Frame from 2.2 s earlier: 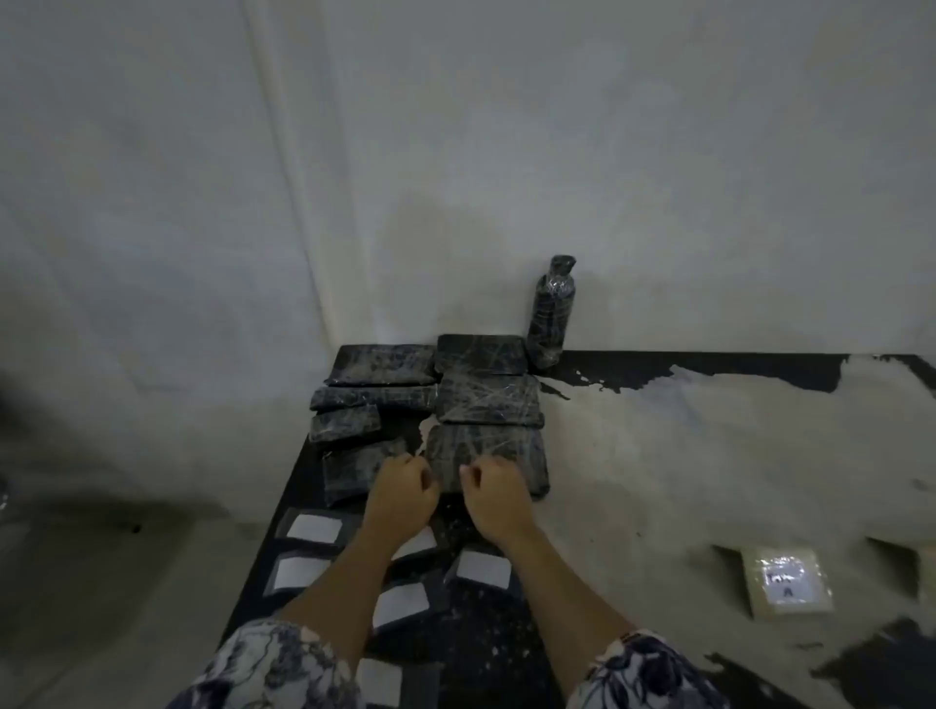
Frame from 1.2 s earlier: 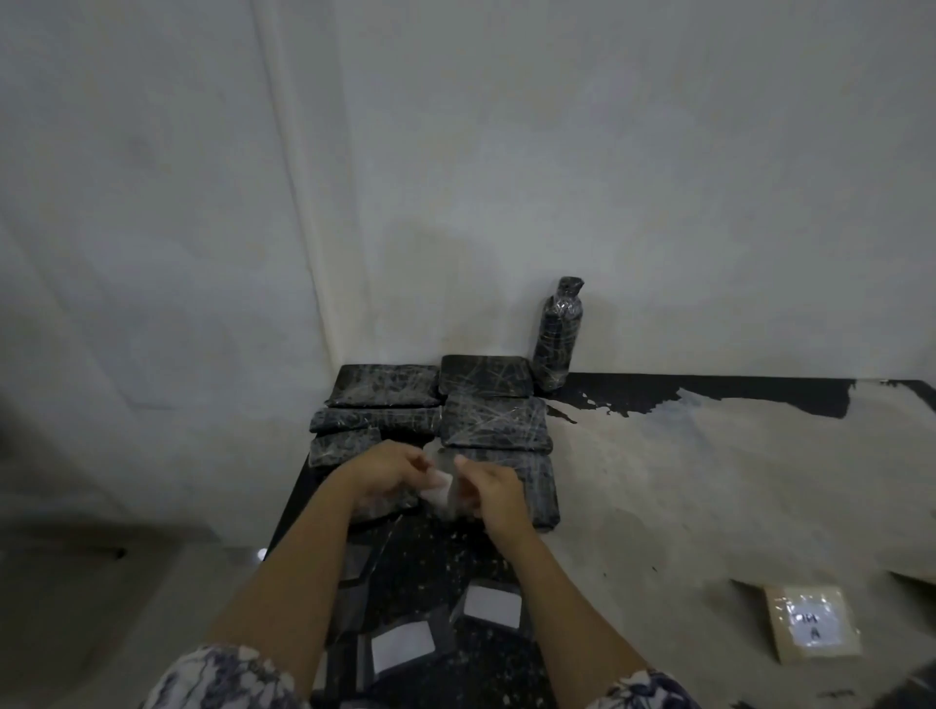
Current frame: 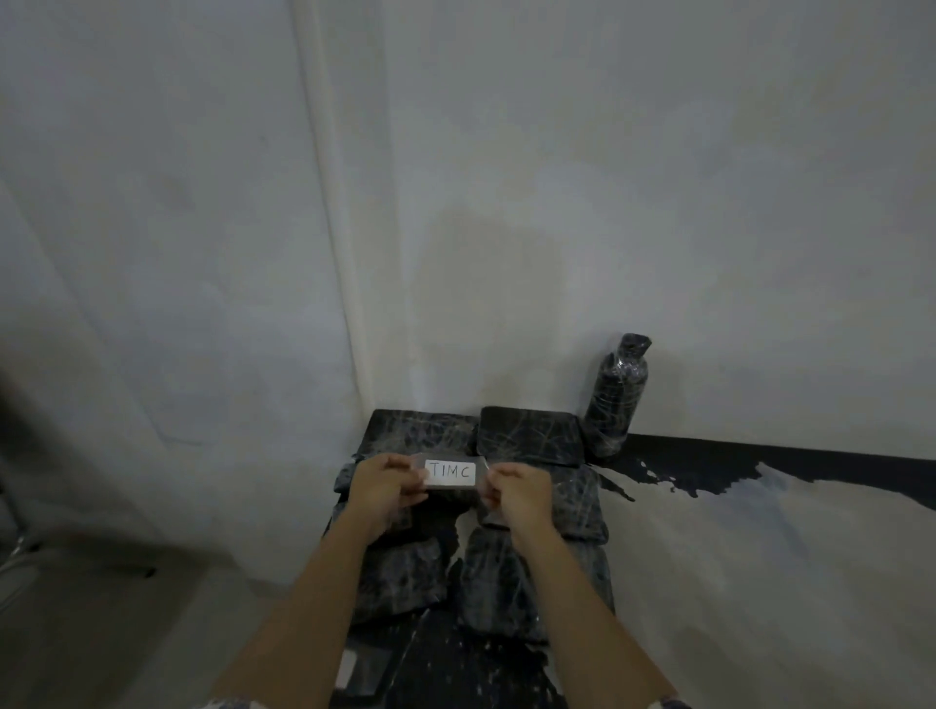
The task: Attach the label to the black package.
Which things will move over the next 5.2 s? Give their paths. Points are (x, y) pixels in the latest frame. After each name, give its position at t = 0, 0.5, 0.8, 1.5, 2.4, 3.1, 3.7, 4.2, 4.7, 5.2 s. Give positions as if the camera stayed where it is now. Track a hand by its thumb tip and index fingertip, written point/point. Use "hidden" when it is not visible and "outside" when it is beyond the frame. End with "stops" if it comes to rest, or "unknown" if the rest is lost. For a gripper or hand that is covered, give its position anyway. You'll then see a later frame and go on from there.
white TIM C label with clear tape: (450, 472) (420, 432) (421, 436) stops
white TIM B label with clear tape: (344, 670) (344, 670) (344, 670) (344, 670) (344, 670) (344, 670) (344, 670) (328, 663) (329, 656) (423, 548)
left hand: (423, 475)/(415, 468) (397, 432)/(398, 426) (389, 433)/(399, 426) (419, 438)/(413, 431) (426, 447)/(403, 426) (414, 452)/(387, 454) (390, 501)/(376, 513) (332, 662)/(305, 621) (321, 633)/(316, 635) (418, 560)/(420, 560)
right hand: (491, 473)/(482, 472) (446, 427)/(439, 434) (446, 433)/(441, 434) (437, 445)/(445, 442) (434, 449)/(454, 424) (447, 447)/(447, 437) (406, 519)/(409, 534) (362, 649)/(378, 659) (379, 628)/(389, 654) (431, 537)/(452, 516)

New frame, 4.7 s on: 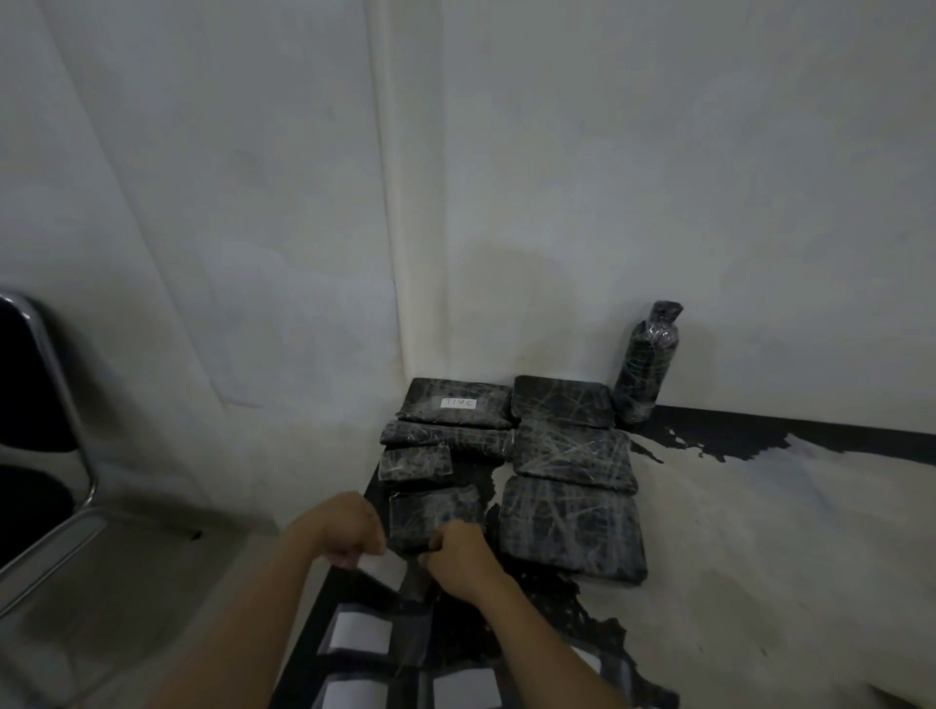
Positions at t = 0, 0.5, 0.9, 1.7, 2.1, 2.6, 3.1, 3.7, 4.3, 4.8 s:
white TIM B label with clear tape: (383, 567) (467, 479) (462, 457) (522, 425) (562, 396) (564, 400) (564, 401) (564, 401) (561, 404) (557, 404)
left hand: (375, 550)/(372, 549) (464, 487)/(465, 487) (464, 458)/(468, 457) (497, 421)/(497, 417) (537, 395)/(537, 393) (539, 398)/(535, 396) (559, 404)/(556, 391) (548, 401)/(535, 386) (544, 398)/(529, 390) (547, 392)/(537, 384)
right hand: (425, 550)/(435, 571) (472, 473)/(491, 459) (478, 448)/(479, 448) (549, 422)/(561, 417) (588, 393)/(592, 391) (592, 392)/(594, 391) (561, 401)/(553, 399) (568, 405)/(571, 387) (581, 400)/(579, 395) (567, 390)/(576, 391)

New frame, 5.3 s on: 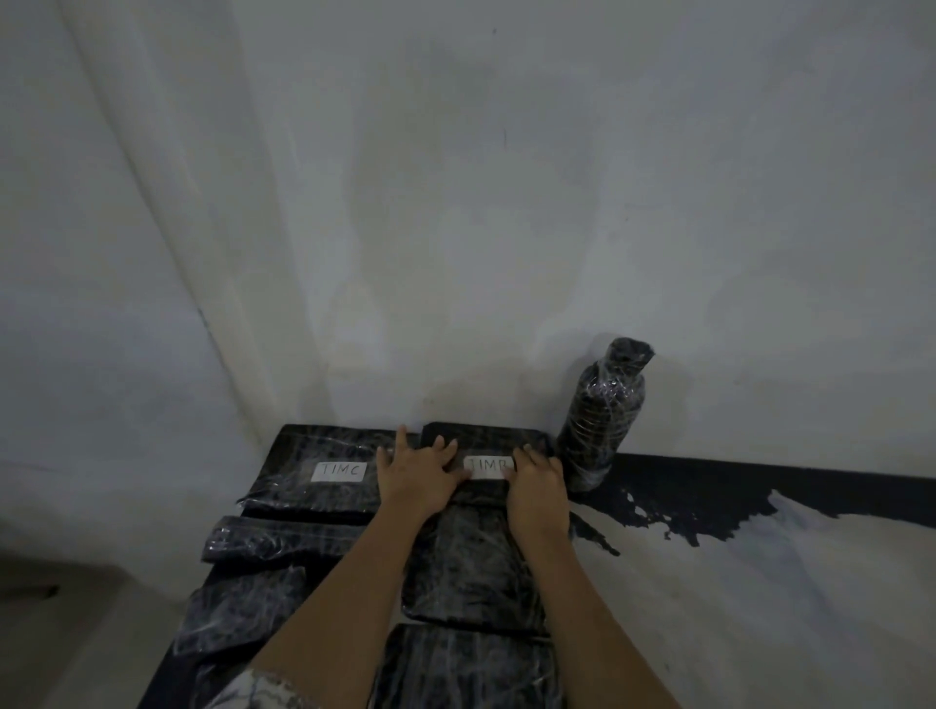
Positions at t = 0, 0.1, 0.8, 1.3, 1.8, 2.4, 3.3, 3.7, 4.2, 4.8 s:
white TIM C label with clear tape: hidden hidden hidden outside outside outside outside outside (401, 708) (509, 564)
left hand: (466, 464)/(449, 435) (459, 465)/(449, 434) (462, 470)/(431, 466) (389, 630)/(379, 631) outside outside outside outside (398, 666)/(403, 674) (463, 555)/(467, 547)
right hand: (514, 460)/(519, 439) (523, 464)/(520, 441) (523, 465)/(518, 457) (408, 655)/(399, 690) outside outside outside outside/(477, 655) outside/(423, 649) (546, 560)/(548, 562)

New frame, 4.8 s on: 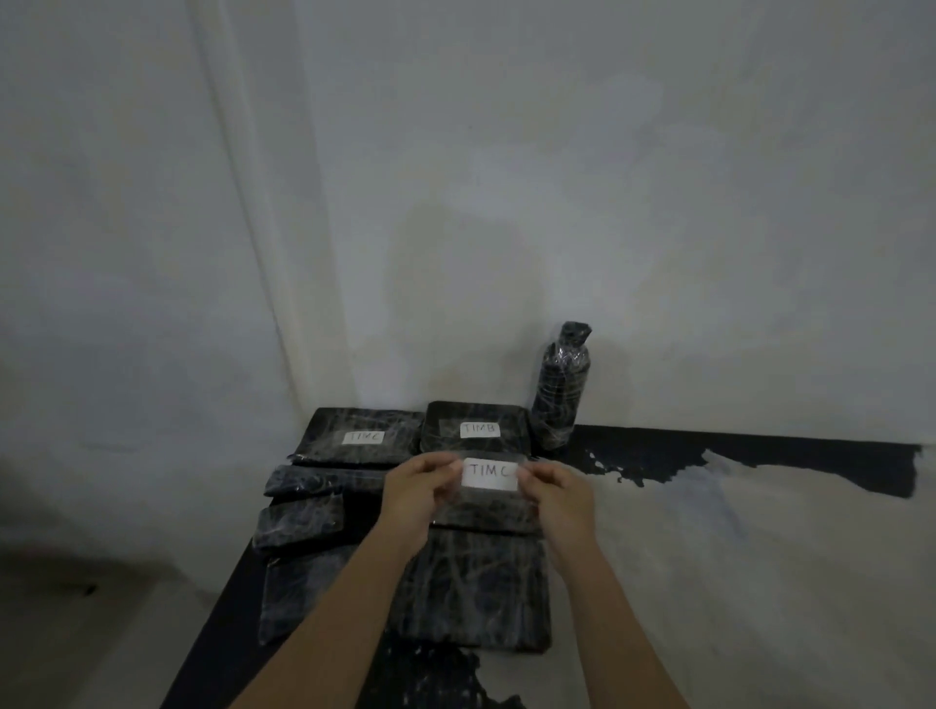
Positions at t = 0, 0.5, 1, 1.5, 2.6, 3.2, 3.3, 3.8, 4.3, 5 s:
white TIM C label with clear tape: (490, 474) (561, 406) stops
left hand: (458, 467)/(460, 461) (529, 401)/(529, 397) (530, 394)/(535, 395) (531, 386)/(537, 386) (526, 389)/(535, 384) (540, 384)/(545, 384) (543, 387)/(549, 388) (546, 409)/(544, 393) (540, 393)/(552, 399) (557, 393)/(556, 409)
right hand: (516, 471)/(516, 470) (592, 406)/(587, 399) (589, 398)/(582, 391) (586, 396)/(585, 386) (584, 390)/(568, 389) (555, 408)/(564, 391) (553, 410)/(562, 391) (569, 409)/(564, 395) (580, 396)/(563, 397) (584, 391)/(559, 393)

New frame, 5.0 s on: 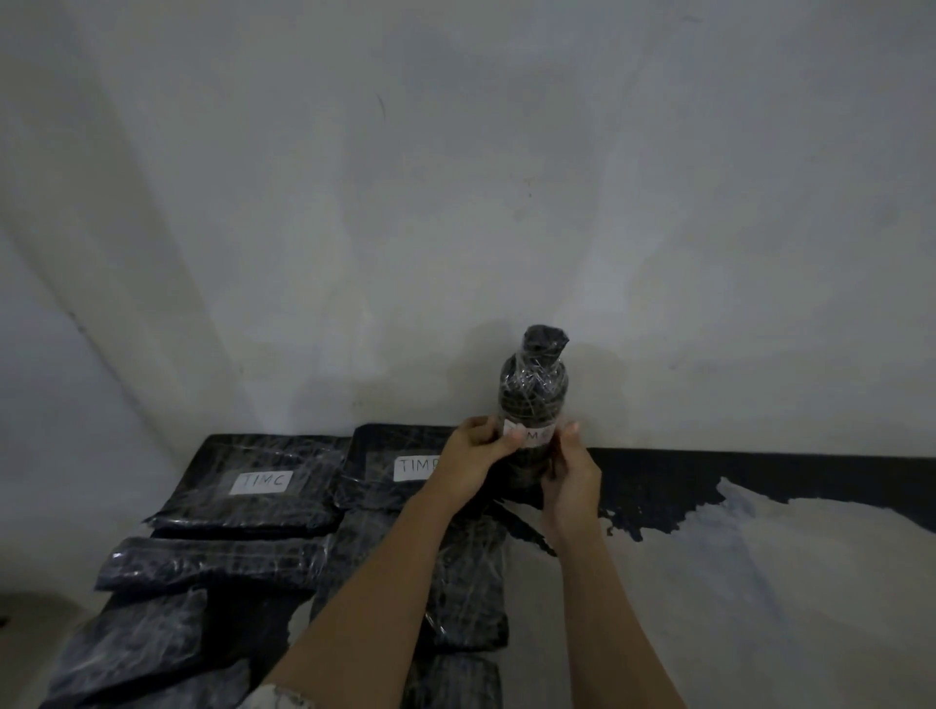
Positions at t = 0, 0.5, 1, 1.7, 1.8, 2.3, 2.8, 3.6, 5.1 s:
left hand: (524, 423)/(524, 439) (520, 447)/(513, 430) (497, 451)/(501, 418) (334, 663)/(345, 649) outside outside outside outside outside
right hand: (562, 420)/(529, 418) (548, 436)/(535, 423) (554, 436)/(537, 423) (366, 634)/(353, 642) outside outside outside outside outside

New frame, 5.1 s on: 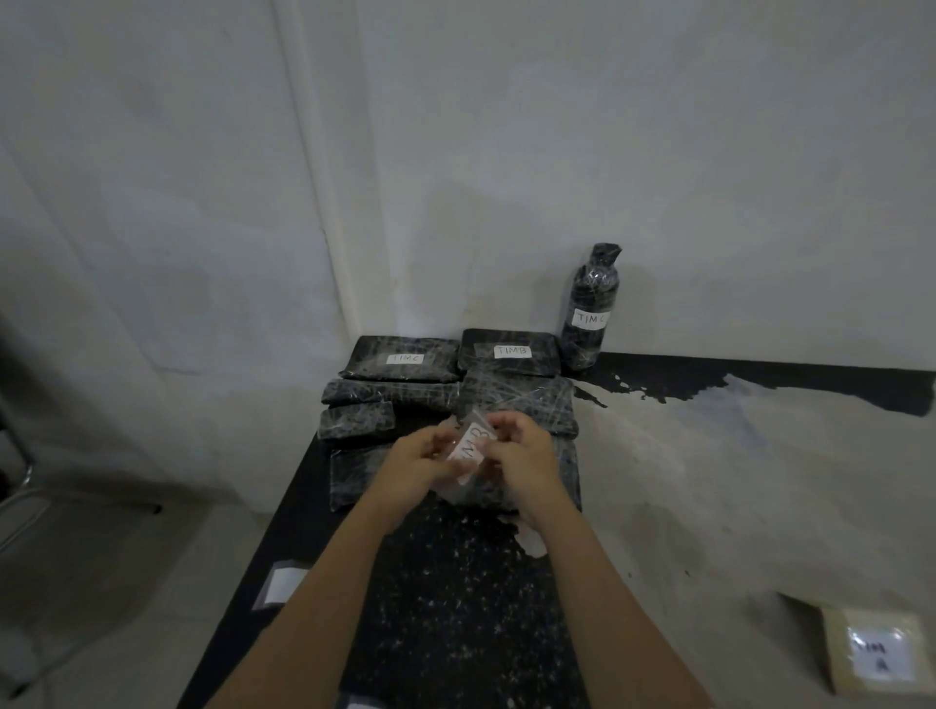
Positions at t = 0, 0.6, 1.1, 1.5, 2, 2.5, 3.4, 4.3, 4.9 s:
white TIM B label with clear tape: (469, 449) (489, 416) (510, 396) stops
left hand: (472, 456)/(472, 436) (470, 419)/(469, 419) (491, 385)/(488, 391) (490, 391)/(478, 400) (508, 400)/(508, 383) (510, 393)/(463, 372) (477, 379)/(465, 378) (498, 389)/(466, 377) (460, 392)/(467, 370)
right hand: (478, 440)/(481, 420) (523, 407)/(518, 405) (555, 388)/(551, 392) (555, 397)/(557, 401) (516, 402)/(506, 396) (519, 393)/(575, 389) (553, 388)/(578, 393) (549, 390)/(571, 400) (564, 400)/(567, 395)

